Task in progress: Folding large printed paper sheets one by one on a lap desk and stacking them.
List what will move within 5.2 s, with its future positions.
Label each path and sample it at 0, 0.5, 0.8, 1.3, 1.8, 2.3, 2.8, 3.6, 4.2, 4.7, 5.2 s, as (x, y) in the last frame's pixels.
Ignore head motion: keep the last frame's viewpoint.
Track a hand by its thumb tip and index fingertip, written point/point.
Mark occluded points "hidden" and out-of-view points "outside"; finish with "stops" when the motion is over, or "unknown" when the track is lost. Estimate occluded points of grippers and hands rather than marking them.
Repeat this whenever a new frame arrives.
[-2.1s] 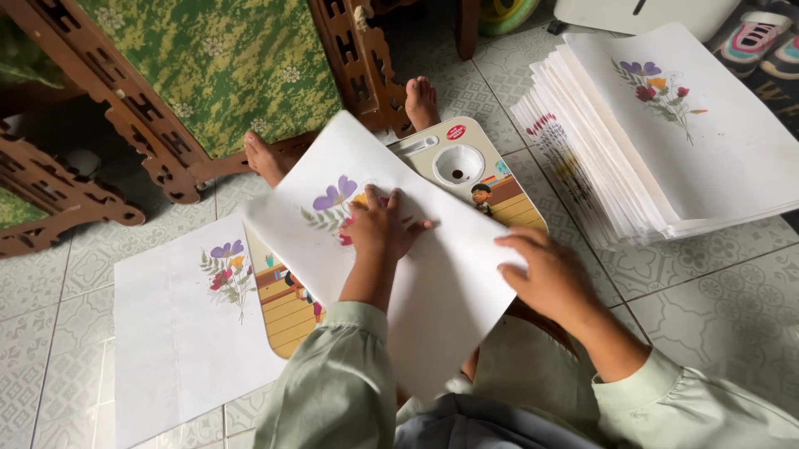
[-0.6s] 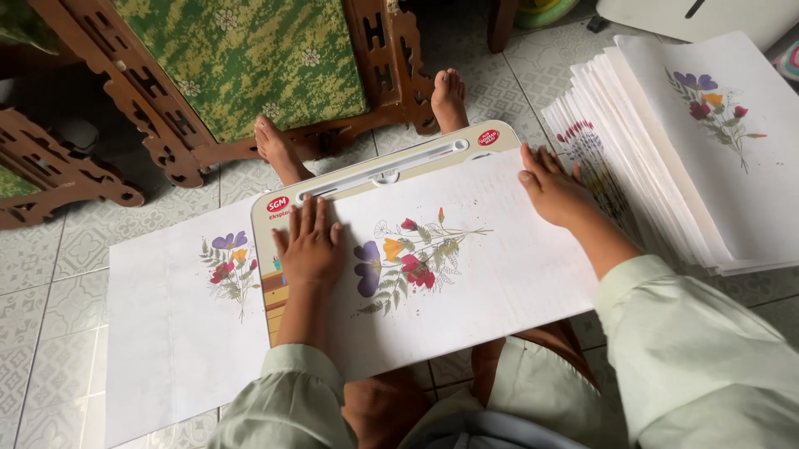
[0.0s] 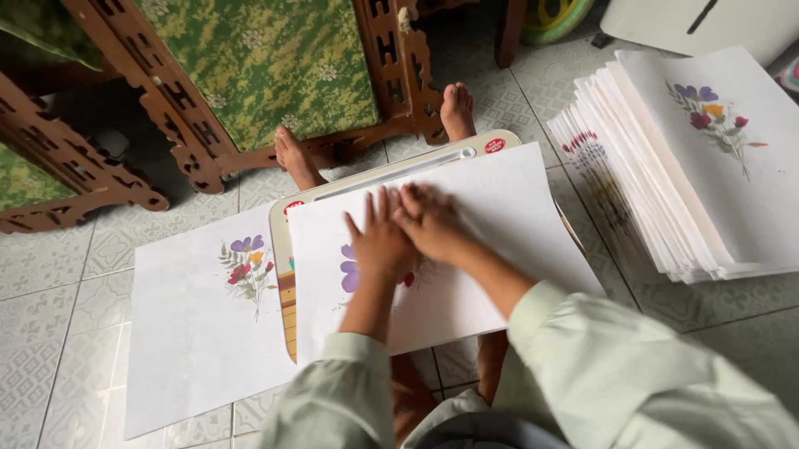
white paper sheet with flower bouquet print: (437, 252) (425, 259) (427, 258) (430, 256) (411, 259) (401, 229) (408, 240) (404, 223) (715, 80) (717, 151) (785, 163)
left hand: (408, 230)/(398, 192) (316, 243)/(297, 221) (373, 216)/(354, 188) (344, 212)/(331, 189) (387, 280)/(366, 245) (379, 287)/(362, 255) (305, 292)/(290, 266) (365, 249)/(314, 244) (591, 164)/(572, 124) (664, 197)/(634, 153) (592, 169)/(577, 124)
right hand: (396, 211)/(402, 187) (513, 203)/(527, 176) (447, 174)/(463, 150) (494, 178)/(507, 154) (456, 224)/(460, 191) (406, 280)/(404, 245) (469, 184)/(473, 160) (493, 198)/(500, 192) outside (779, 159)/(798, 153) (706, 142)/(726, 111)

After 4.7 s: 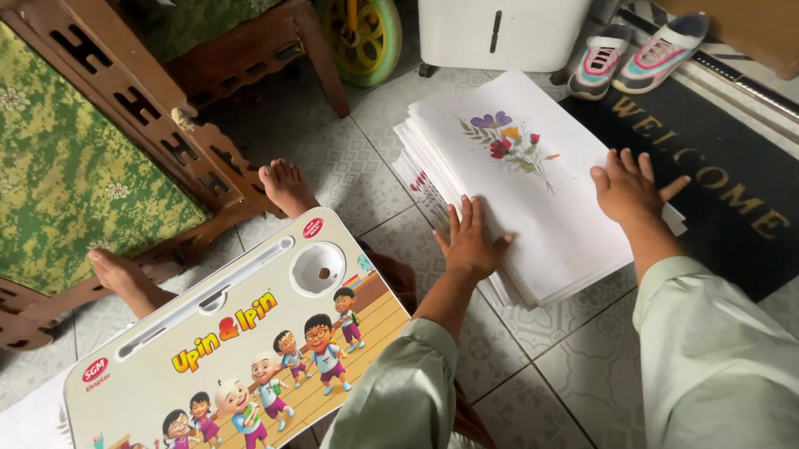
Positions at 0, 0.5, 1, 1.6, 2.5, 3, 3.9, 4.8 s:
white paper sheet with flower bouquet print: (537, 181) (283, 444) stops
white paper sheet with flower bouquet print: (35, 420) (35, 420) (35, 420) outside outside outside (249, 376) (241, 373)
left hand: (509, 236)/(474, 199) (422, 242)/(392, 205) outside outside outside outside (157, 407)/(117, 419) (135, 440)/(127, 441)
right hand: (595, 167)/(612, 154) (502, 195)/(506, 164) outside outside/(207, 442) outside (100, 446)/(101, 429) (310, 384)/(303, 346) (345, 319)/(366, 273)

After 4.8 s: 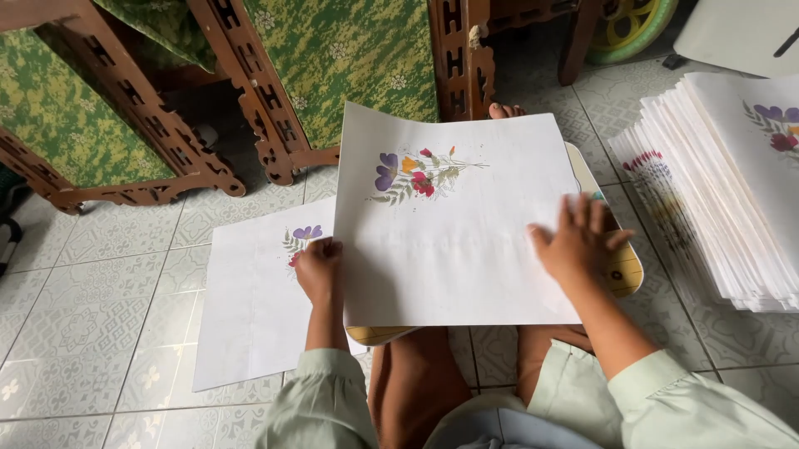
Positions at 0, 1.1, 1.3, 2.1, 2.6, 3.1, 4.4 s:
white paper sheet with flower bouquet print: (456, 224) (467, 196) (465, 198) (460, 202) (455, 189) (453, 183) (453, 196)
left hand: (341, 247)/(333, 245) (344, 248)/(333, 237) (345, 246)/(327, 231) (343, 246)/(338, 244) (345, 236)/(336, 229) (324, 235)/(331, 237) (341, 271)/(341, 281)
right hand: (535, 228)/(564, 200) (597, 208)/(600, 210) (604, 210)/(603, 210) (596, 190)/(598, 177) (591, 197)/(597, 192) (613, 149)/(597, 175) (601, 226)/(613, 238)

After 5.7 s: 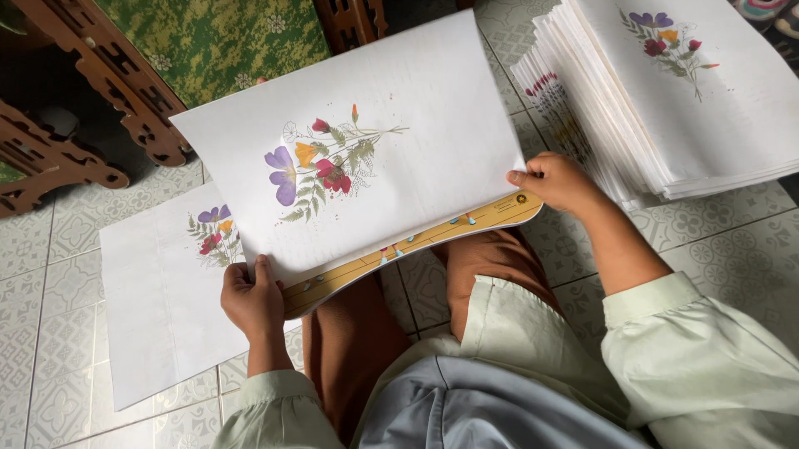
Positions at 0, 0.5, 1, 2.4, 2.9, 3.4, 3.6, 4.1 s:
left hand: (257, 261)/(259, 271) (260, 262)/(260, 273) (259, 266)/(260, 277) (260, 270)/(264, 280) (274, 280)/(269, 295) (282, 281)/(273, 297) stops
right hand: (512, 179)/(530, 189) (508, 184)/(532, 191) (508, 187)/(533, 193) (480, 194)/(476, 160) (478, 195)/(475, 161) (458, 200)/(466, 163) (453, 206)/(467, 162) (450, 207)/(466, 164)

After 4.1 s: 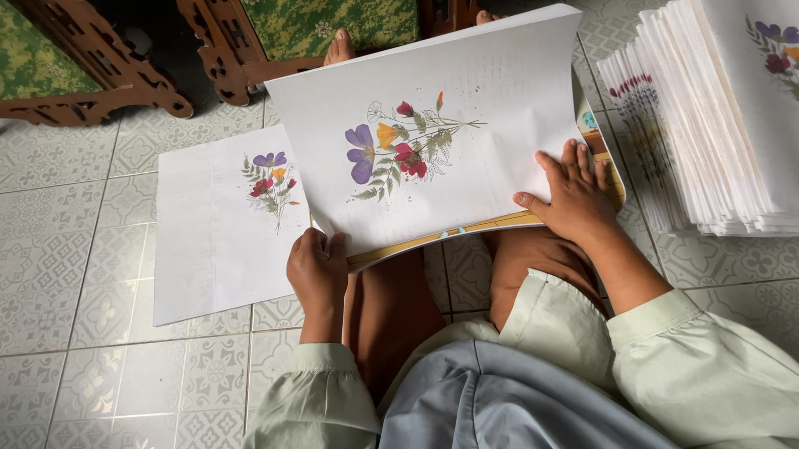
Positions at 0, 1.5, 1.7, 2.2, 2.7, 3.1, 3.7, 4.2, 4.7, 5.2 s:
white paper sheet with flower bouquet print: (433, 140) (443, 142) (437, 142) (432, 141) (467, 166) (458, 179) (447, 187) (442, 189) stops
left hand: (337, 237)/(327, 252) (472, 214)/(473, 179) (444, 220)/(442, 187) (355, 229)/(346, 198) (385, 171)/(395, 162) (440, 161)/(416, 149) (435, 163)/(432, 166) (440, 177)/(428, 183) stops
right hand: (518, 195)/(541, 153) (476, 219)/(477, 184) (537, 207)/(542, 170) (564, 209)/(570, 172) (516, 297)/(505, 282) (523, 268)/(506, 280) (440, 156)/(456, 120) (446, 157)/(452, 128) (450, 160)/(469, 125) (439, 112)/(462, 78)

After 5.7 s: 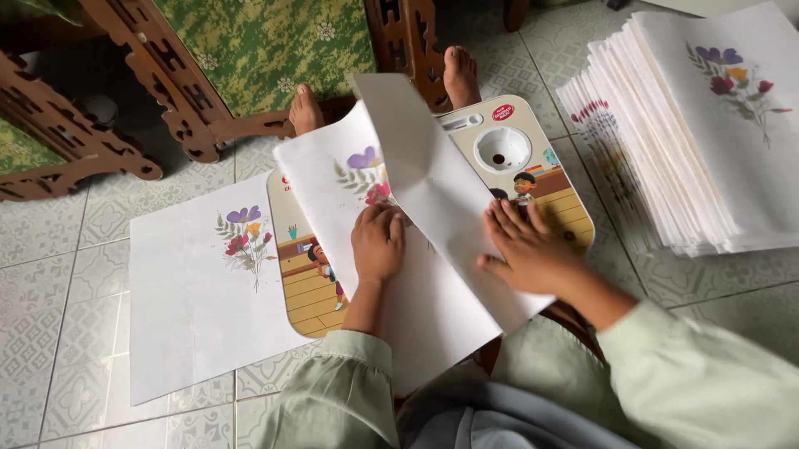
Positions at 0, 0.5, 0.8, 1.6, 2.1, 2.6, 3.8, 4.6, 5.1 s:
white paper sheet with flower bouquet print: (415, 239) (442, 252) (441, 254) (445, 259) (423, 243) (431, 239) (434, 245) (403, 237) (416, 234)
left hand: (399, 214)/(405, 221) (458, 266)/(446, 250) (400, 223)/(408, 208) (385, 206)/(385, 178) (374, 204)/(375, 170) (399, 199)/(388, 170) (400, 220)/(387, 188) (413, 214)/(396, 187) (242, 305)/(210, 287)
right hand: (478, 258)/(487, 217) (429, 233)/(425, 185) (454, 276)/(430, 195) (469, 172)/(467, 165) (445, 163)/(433, 153) (411, 185)/(420, 163) (386, 220)/(403, 183) (410, 205)/(418, 173) (493, 190)/(505, 154)

